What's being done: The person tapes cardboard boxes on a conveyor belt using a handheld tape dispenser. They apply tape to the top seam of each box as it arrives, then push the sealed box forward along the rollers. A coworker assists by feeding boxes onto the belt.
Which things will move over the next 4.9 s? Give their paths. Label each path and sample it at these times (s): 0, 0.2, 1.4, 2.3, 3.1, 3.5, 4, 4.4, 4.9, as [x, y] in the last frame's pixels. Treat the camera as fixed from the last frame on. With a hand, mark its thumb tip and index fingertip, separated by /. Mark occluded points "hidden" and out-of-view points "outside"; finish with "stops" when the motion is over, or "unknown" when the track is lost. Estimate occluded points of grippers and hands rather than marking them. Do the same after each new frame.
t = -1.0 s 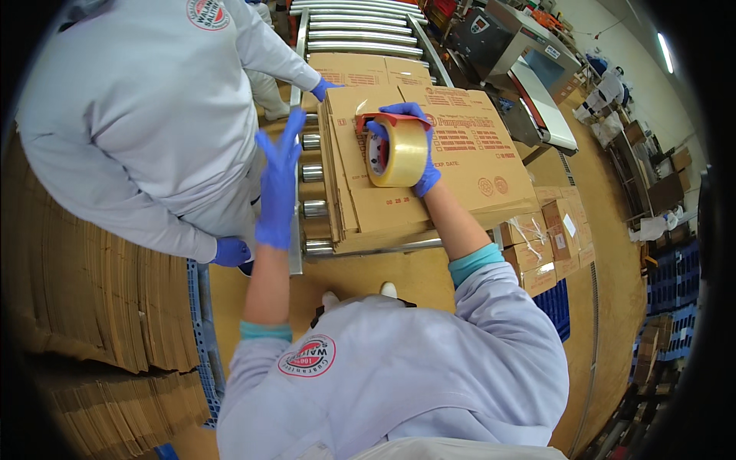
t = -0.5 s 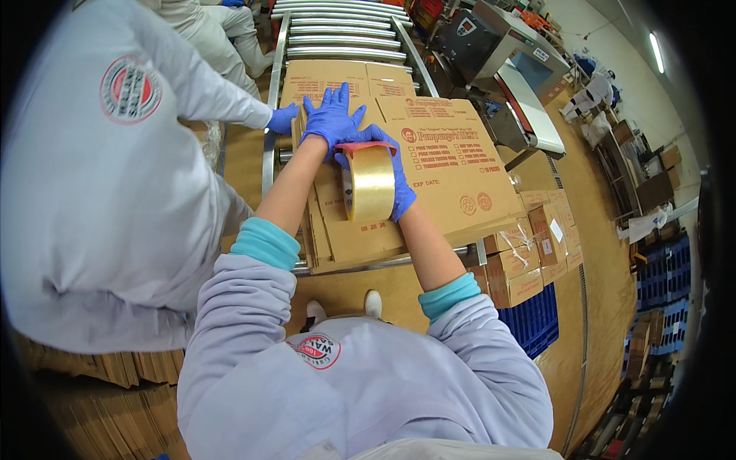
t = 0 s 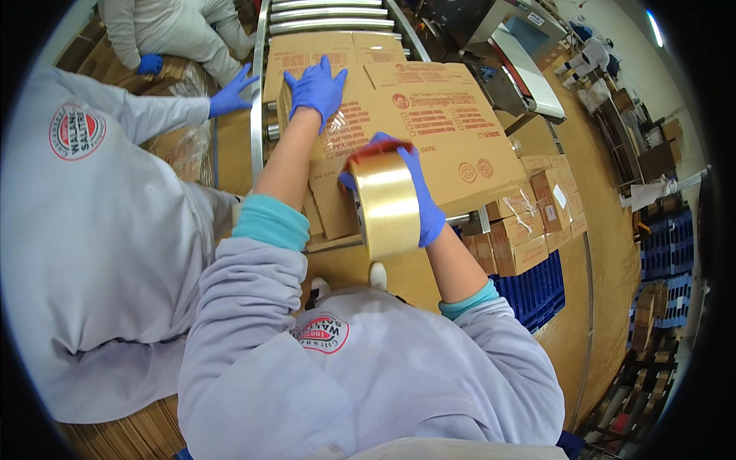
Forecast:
red tape dispenser with clear tape roll: [383, 198] [388, 157] [554, 219] [494, 178] [525, 190] [359, 126] [397, 193] [441, 180] [539, 226]
flattened cardboard box with red print: [405, 140] [416, 140] [379, 83] [334, 50] stops
flattened cardboard box with red print: hidden hidden [406, 145] [406, 145] [406, 145] [406, 145] [406, 145] [406, 145] [359, 112]
left hand: [341, 72]/[320, 57] [341, 68]/[322, 56] [433, 74]/[434, 18] [444, 188]/[407, 132] [406, 123]/[363, 66] [382, 238]/[332, 190] [389, 234]/[331, 191] [371, 234]/[343, 192] [276, 34]/[207, 27]
right hand: [382, 144]/[356, 152] [390, 131]/[364, 124] [555, 192]/[554, 179] [477, 142]/[483, 139] [513, 172]/[512, 154] [342, 94]/[345, 84] [368, 172]/[366, 159] [428, 160]/[410, 148] [545, 205]/[545, 188]

